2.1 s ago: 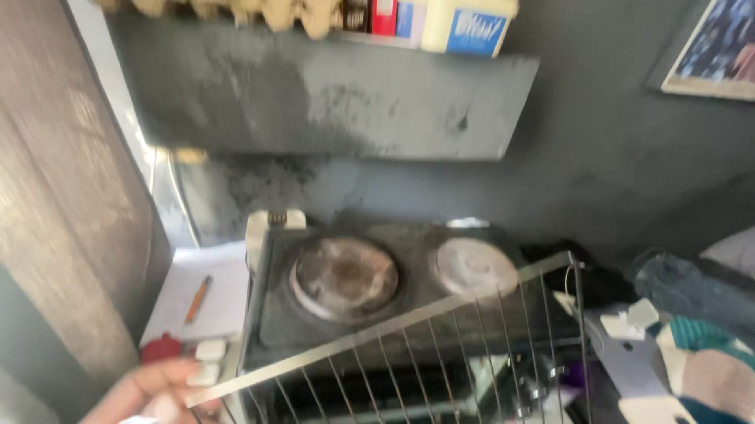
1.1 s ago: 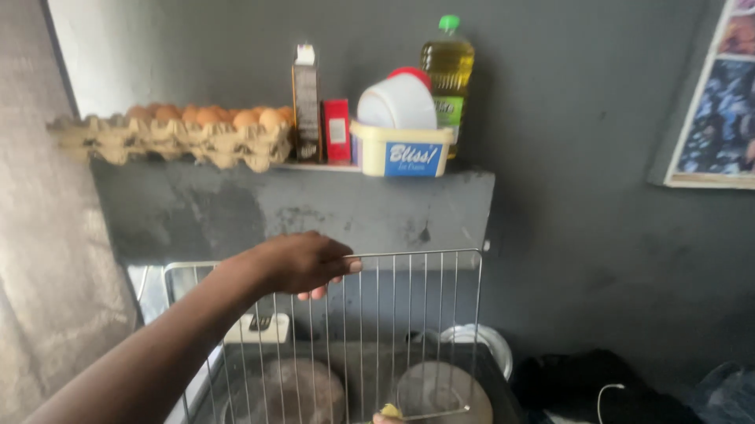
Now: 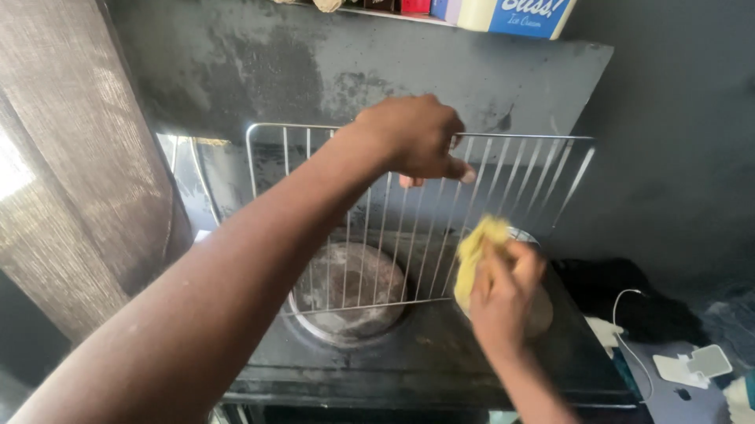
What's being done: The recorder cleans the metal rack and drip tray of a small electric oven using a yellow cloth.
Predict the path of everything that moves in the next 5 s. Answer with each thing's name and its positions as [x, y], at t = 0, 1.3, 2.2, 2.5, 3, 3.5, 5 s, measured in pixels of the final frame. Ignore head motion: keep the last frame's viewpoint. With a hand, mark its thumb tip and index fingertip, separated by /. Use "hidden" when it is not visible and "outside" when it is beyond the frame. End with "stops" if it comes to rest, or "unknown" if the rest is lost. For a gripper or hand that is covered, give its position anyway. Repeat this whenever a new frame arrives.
yellow cloth: [481, 257] [507, 186] [616, 167] [532, 257] [584, 186] [595, 169] [496, 224]
left hand: [470, 169]/[438, 166] [469, 161]/[442, 164] [463, 168]/[435, 169] [463, 169]/[437, 161] [468, 175]/[452, 153] [475, 176]/[461, 149] [511, 138]/[458, 166]
right hand: [482, 265]/[486, 241] [494, 195]/[518, 182] [616, 149]/[634, 147] [565, 234]/[546, 250] [636, 154]/[598, 151] [662, 142]/[622, 133] [471, 253]/[495, 232]

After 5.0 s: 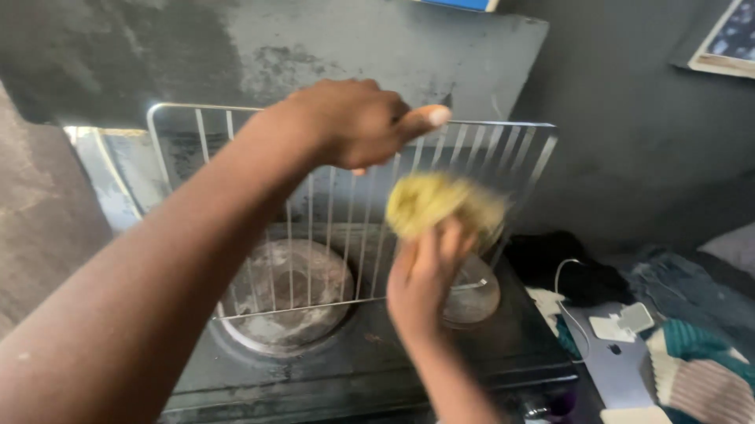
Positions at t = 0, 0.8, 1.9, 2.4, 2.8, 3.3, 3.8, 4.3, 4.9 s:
metal wire oven rack: [350, 218] [350, 214] [333, 214] [344, 221] [340, 212] [342, 214] [332, 205] [333, 210] [320, 221]
yellow cloth: [439, 208] [412, 264] [406, 241] [422, 176] [381, 270] [360, 287] [370, 170] [366, 194] [350, 178]
left hand: [449, 116]/[397, 149] [450, 109]/[393, 141] [460, 139]/[392, 145] [466, 119]/[390, 166] [460, 116]/[388, 163] [454, 112]/[385, 164] [450, 107]/[386, 153] [449, 112]/[371, 166] [449, 111]/[378, 162]
right hand: [416, 240]/[438, 217] [401, 280]/[408, 254] [390, 255]/[411, 231] [407, 175]/[425, 145] [391, 279]/[389, 249] [370, 300]/[356, 273] [363, 212]/[363, 172] [372, 205]/[368, 178] [349, 191]/[346, 172]

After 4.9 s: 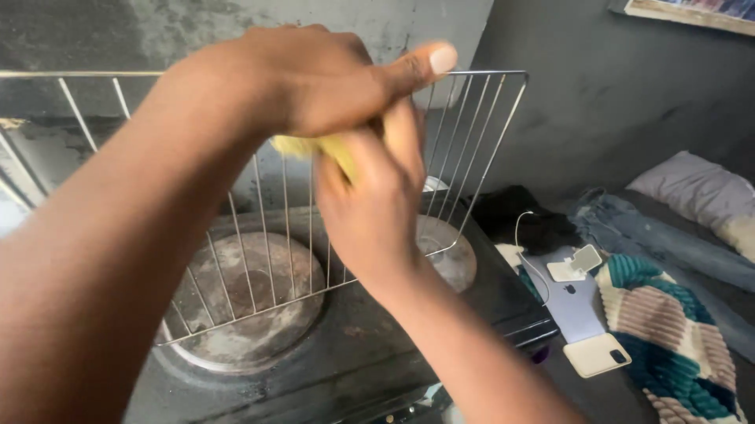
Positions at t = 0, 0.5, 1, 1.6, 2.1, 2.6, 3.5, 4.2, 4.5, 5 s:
metal wire oven rack: [289, 206] [310, 191] [314, 192] [328, 193] [335, 199] [357, 190] [329, 200] [332, 186] [336, 189] [335, 183]
yellow cloth: [321, 150] [313, 181] [276, 235] [283, 258] [272, 272] [240, 238] [229, 298] [203, 272] [161, 216] [155, 162]
left hand: [442, 55]/[351, 128] [458, 58]/[372, 115] [450, 58]/[388, 111] [449, 61]/[383, 104] [439, 78]/[382, 103] [341, 55]/[307, 129] [333, 62]/[288, 146] [333, 40]/[294, 118] [329, 37]/[291, 115] [330, 43]/[292, 123]
right hand: [321, 166]/[316, 143] [325, 217]/[301, 181] [268, 270]/[241, 254] [273, 262]/[247, 253] [237, 322]/[214, 320] [267, 184]/[211, 161] [241, 330]/[222, 294] [215, 290]/[190, 285] [184, 254]/[145, 247] [163, 223]/[136, 209]

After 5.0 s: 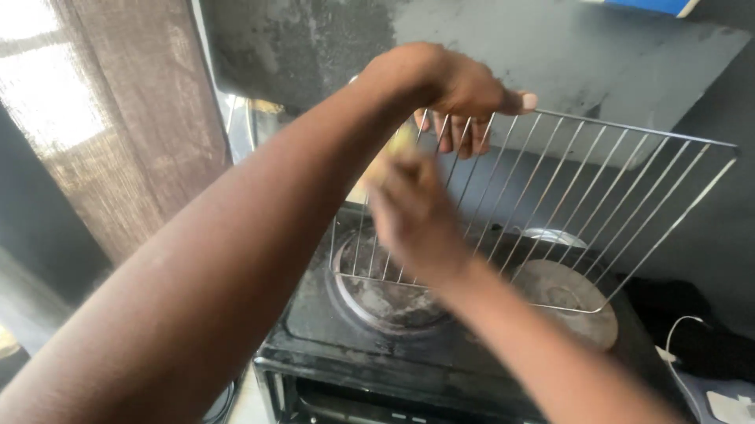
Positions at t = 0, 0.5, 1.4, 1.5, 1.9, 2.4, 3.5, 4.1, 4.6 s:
yellow cloth: [387, 159] [393, 142] hidden hidden hidden hidden [500, 153] hidden hidden
left hand: [538, 98]/[477, 152] [533, 103]/[471, 159] [537, 107]/[475, 165] [534, 104]/[472, 162] [534, 105]/[472, 166] [533, 108]/[473, 164] [556, 88]/[509, 131] [552, 98]/[471, 152] [544, 95]/[462, 147]
right hand: [376, 200]/[366, 187] [364, 204]/[352, 180] [364, 183]/[349, 162] [361, 185]/[346, 160] [350, 185]/[330, 165] [335, 211]/[311, 184] [514, 162]/[508, 136] [523, 256]/[523, 224] [487, 274]/[510, 249]

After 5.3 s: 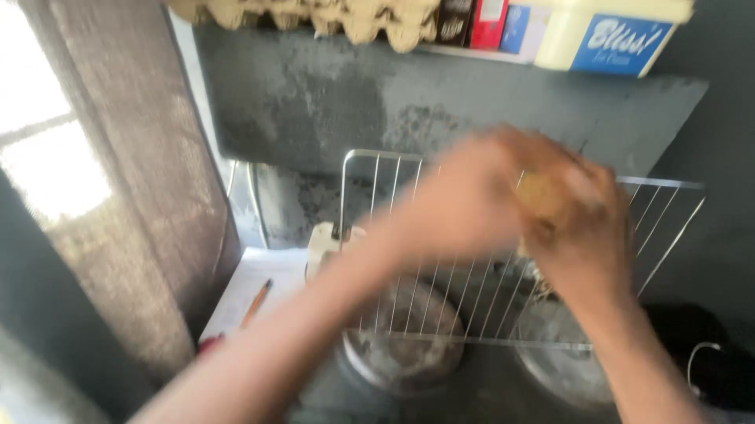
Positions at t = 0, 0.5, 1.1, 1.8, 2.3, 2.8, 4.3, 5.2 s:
metal wire oven rack: [490, 259] [500, 270] [485, 266] [478, 251] [489, 257] [496, 254] [473, 250] [472, 255]
yellow cloth: [540, 206] [551, 220] [547, 217] [523, 255] [523, 240] [529, 225] [681, 186] [599, 312]
right hand: [530, 212]/[546, 166] [541, 229]/[563, 177] [536, 231]/[559, 181] [517, 276]/[548, 248] [527, 266]/[531, 226] [527, 247]/[528, 213] [699, 168]/[708, 179] [676, 276]/[632, 300]

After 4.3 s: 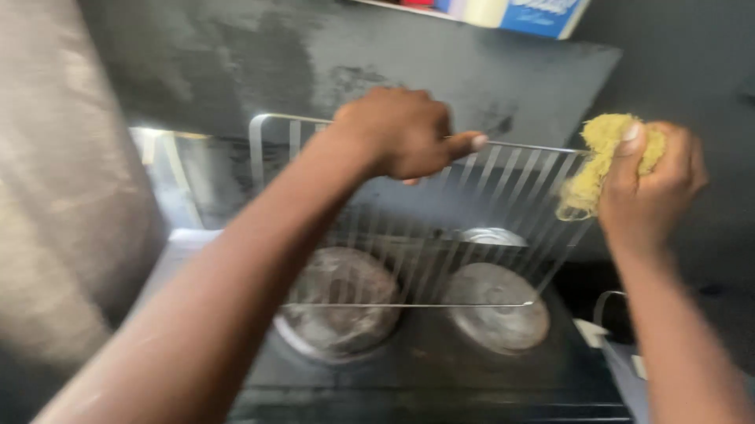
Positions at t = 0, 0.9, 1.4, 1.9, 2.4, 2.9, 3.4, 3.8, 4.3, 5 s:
metal wire oven rack: [413, 224] [412, 228] [413, 230] [419, 227] [417, 215] [425, 224] [417, 222] [440, 174] [390, 136] [348, 158]
yellow cloth: [608, 155] [535, 278] [560, 244] [614, 193] [637, 151] [627, 180] [588, 204] [608, 199] [496, 245] [510, 282]
left hand: [484, 139]/[423, 170] [482, 148]/[412, 167] [487, 151]/[417, 165] [493, 144]/[426, 163] [498, 128]/[444, 157] [501, 149]/[433, 160] [496, 154]/[428, 158] [452, 77]/[389, 132] [242, 89]/[282, 154] [224, 215]/[284, 238]
right hand: [624, 138]/[631, 148] [601, 241]/[563, 266] [632, 210]/[588, 211] [672, 169]/[632, 159] [704, 145]/[677, 132] [697, 152]/[677, 160] [650, 185]/[615, 170] [679, 162]/[631, 176] [554, 194]/[505, 205] [550, 257]/[549, 244]

